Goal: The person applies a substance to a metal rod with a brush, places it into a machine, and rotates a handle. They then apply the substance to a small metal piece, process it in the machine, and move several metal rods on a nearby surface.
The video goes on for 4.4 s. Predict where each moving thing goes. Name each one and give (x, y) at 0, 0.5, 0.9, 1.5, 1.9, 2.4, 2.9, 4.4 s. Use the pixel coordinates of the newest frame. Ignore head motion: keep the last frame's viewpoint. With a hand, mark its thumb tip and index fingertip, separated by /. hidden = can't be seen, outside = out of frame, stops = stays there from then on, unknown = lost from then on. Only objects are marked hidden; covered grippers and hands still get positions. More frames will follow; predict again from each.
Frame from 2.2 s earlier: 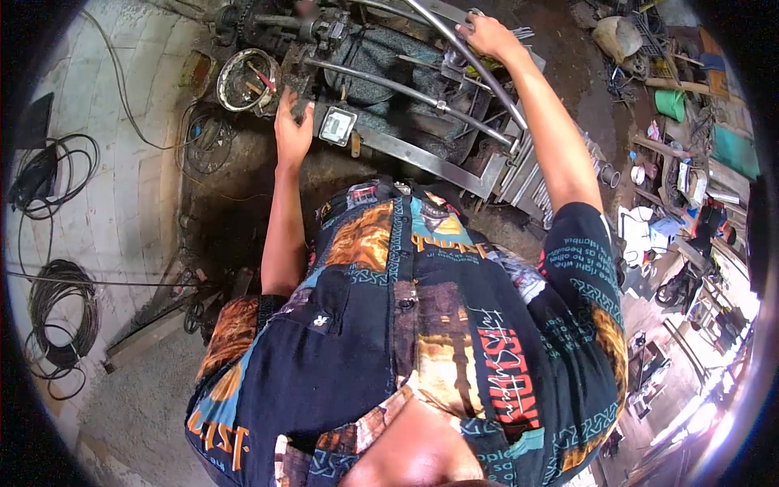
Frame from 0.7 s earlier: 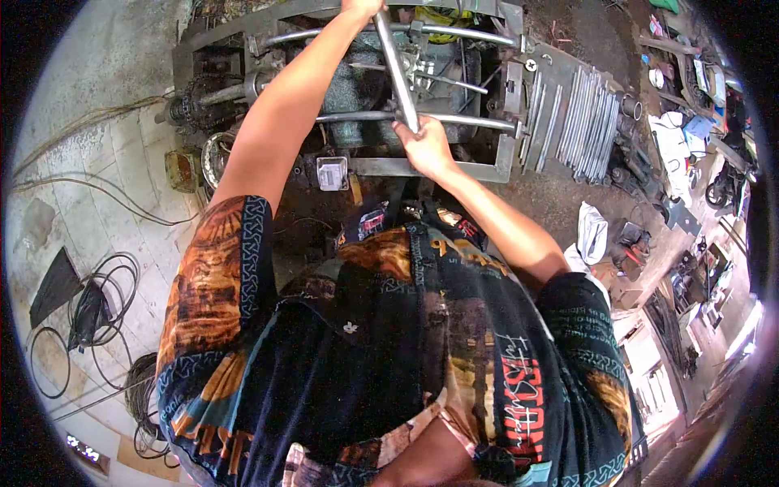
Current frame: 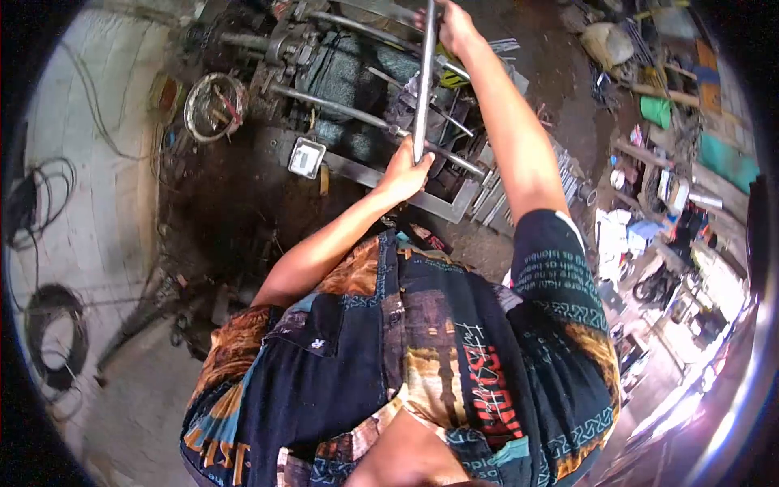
long steel handle bar: (425, 80) (421, 78) (412, 71) (440, 67) (452, 122) stops
small wooden-handled tool: (223, 116) (223, 116) (223, 116) (223, 116) (223, 116) (240, 82) (234, 92) (394, 80)
left hand: (435, 158)/(424, 149) (422, 131)/(407, 133) (390, 116)/(381, 110) (436, 121)/(419, 108) (268, 120)/(266, 109) (183, 156)/(210, 130) (210, 134)/(228, 122) (389, 90)/(398, 93)
right hand: (433, 1)/(424, 7) outside outside/(440, 1) (447, 36)/(454, 34) (311, 82)/(317, 73) (261, 103)/(261, 94) (251, 96)/(252, 89) (404, 92)/(405, 91)

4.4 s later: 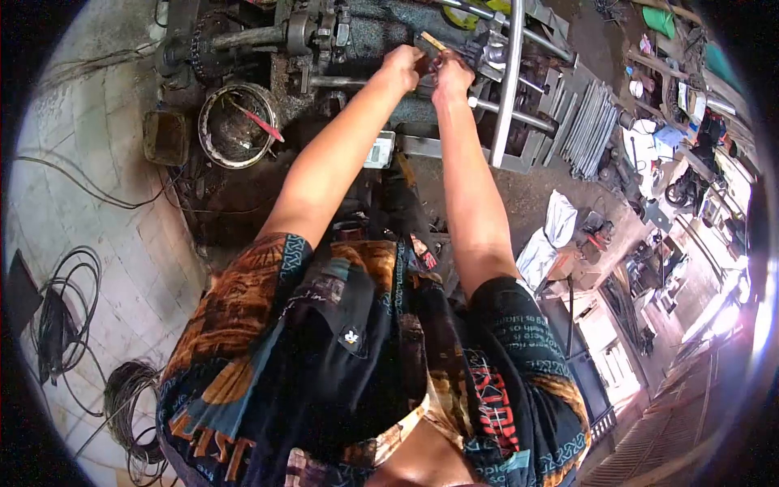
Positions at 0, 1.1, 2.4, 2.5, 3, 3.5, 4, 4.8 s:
small wooden-handled tool: (433, 43) (434, 38) (445, 42) (445, 43) (447, 45) (455, 49) (459, 50) (459, 55)
left hand: (415, 47)/(426, 49) (438, 38)/(437, 38) (431, 34)/(432, 38) (428, 34)/(430, 38) (423, 38)/(430, 42) stops
right hand: (441, 51)/(441, 49) (449, 45)/(451, 43) (441, 73)/(455, 42) (443, 76)/(457, 47) (440, 71)/(453, 49) (441, 61)/(436, 45) (440, 63)/(458, 45) (438, 81)/(454, 54)

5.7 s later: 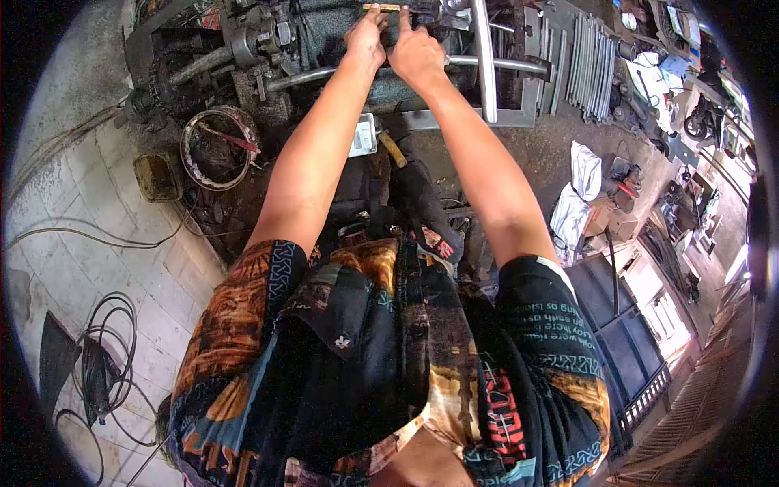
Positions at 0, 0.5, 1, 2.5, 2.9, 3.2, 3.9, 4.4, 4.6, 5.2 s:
long steel handle bar: (484, 40) (484, 40) (484, 40) (484, 40) (484, 40) (484, 40) (303, 52) (322, 25) (307, 34) (268, 71)
small wooden-handled tool: (382, 7) (370, 4) (338, 62) (188, 201) stops
wooden-handled switch lever: (392, 150) (392, 150) (392, 150) (339, 149) (286, 156) (282, 163) (320, 196) stops
small dark metal piece: hidden hidden hidden (432, 67) (451, 81) (442, 77) hidden hidden hidden hidden
left hand: (370, 7)/(380, 10) (371, 2)/(383, 4) (284, 74)/(297, 64) (337, 108)/(347, 127) (299, 144)/(293, 152) (306, 160)/(290, 166) (346, 79)/(361, 100) (387, 94)/(388, 102) (372, 93)/(371, 104) (339, 98)/(341, 119)
right hand: (400, 44)/(410, 13) (386, 9)/outside (351, 66)/(352, 59) (431, 54)/(428, 40) (454, 73)/(447, 65) (444, 66)/(437, 57) (346, 3)/outside (358, 11)/(346, 5) (342, 10)/(327, 5) (309, 18)/(290, 19)

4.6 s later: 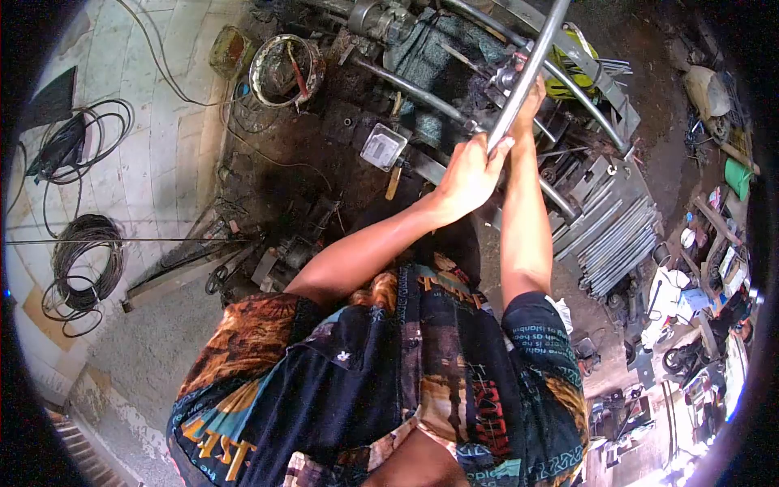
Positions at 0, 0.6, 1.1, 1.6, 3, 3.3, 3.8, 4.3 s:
long steel handle bar: (531, 67) (497, 60) (487, 61) (485, 64) (481, 51) (476, 52) (500, 59) (501, 56)
left hand: (508, 142)/(493, 149) (487, 124)/(466, 139) (482, 118)/(463, 140) (477, 123)/(461, 137) (463, 138)/(447, 134) (448, 151)/(437, 139) (450, 182)/(444, 159) (449, 183)/(445, 156)
right hand: (525, 68)/(519, 55) (501, 51)/(487, 39) (502, 47)/(486, 36) (503, 51)/(488, 40) (477, 61)/(479, 47) (468, 62)/(471, 55) (483, 75)/(486, 58) (488, 78)/(487, 65)

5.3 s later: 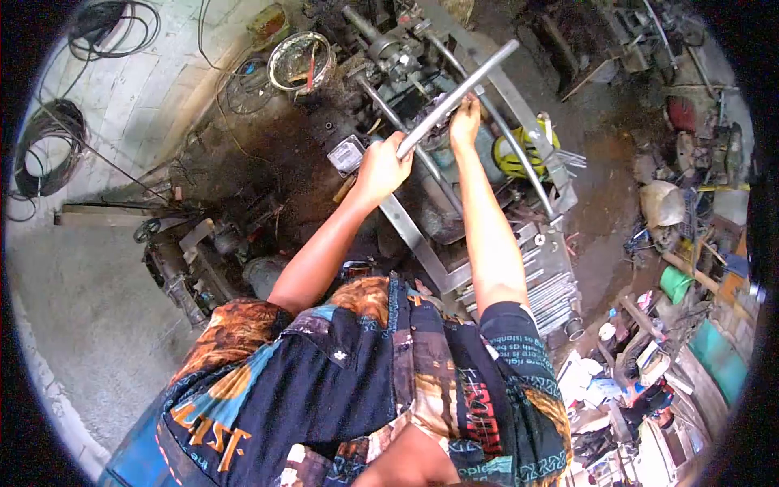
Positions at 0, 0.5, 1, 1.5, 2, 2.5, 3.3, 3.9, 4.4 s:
long steel handle bar: (455, 95) (455, 100) (457, 97) (465, 105) (471, 111) (477, 112) (466, 123) (458, 94) (461, 96)
left hand: (411, 148)/(405, 146) (414, 145)/(405, 145) (418, 150)/(403, 154) (404, 169)/(405, 153) (403, 172)/(406, 151) (403, 172)/(408, 151) (370, 150)/(376, 132) (384, 125)/(385, 124) (383, 125)/(385, 120)
right hand: (462, 97)/(462, 94) (473, 109)/(474, 96) (468, 105)/(465, 100) (445, 108)/(464, 100) (453, 114)/(468, 99) (447, 144)/(456, 135) (468, 110)/(462, 109) (473, 100)/(466, 93) (548, 76)/(548, 77)

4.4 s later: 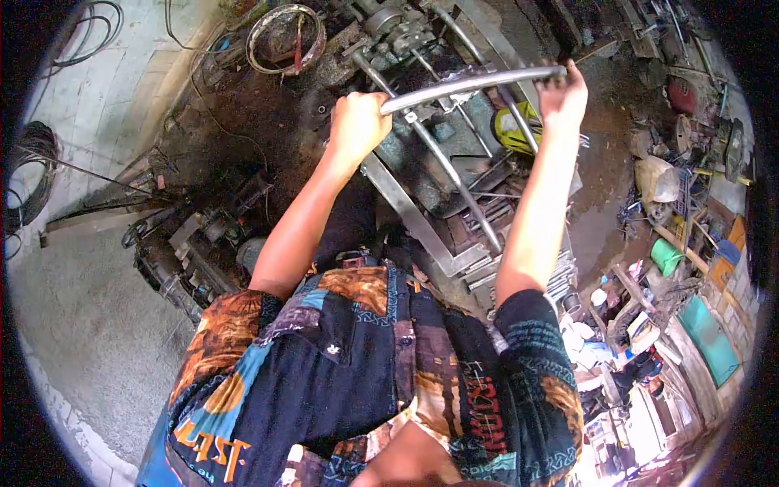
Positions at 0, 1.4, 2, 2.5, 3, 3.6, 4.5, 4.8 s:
long steel handle bar: (475, 83) (464, 79) (473, 82) (460, 78) (457, 89) stops
red-handled brush: (297, 49) (297, 49) (297, 49) (297, 49) (297, 49) (315, 43) (348, 75) (392, 97)
small dark metal piece: hidden hidden hidden (326, 132) (256, 110) (246, 48) (269, 39) (265, 41)
left hand: (382, 113)/(384, 106) (386, 100)/(385, 92) (393, 108)/(392, 98) (341, 142)/(329, 109) (265, 114)/(258, 99) (251, 50)/(254, 38) (273, 45)/(279, 31) (271, 47)/(277, 32)
right hand: (567, 64)/(565, 62) (558, 57)/(560, 64) (556, 66)/(556, 70) (461, 69)/(510, 77) (324, 122)/(334, 114) (317, 72)/(333, 56) (343, 93)/(346, 96) (383, 104)/(383, 107)

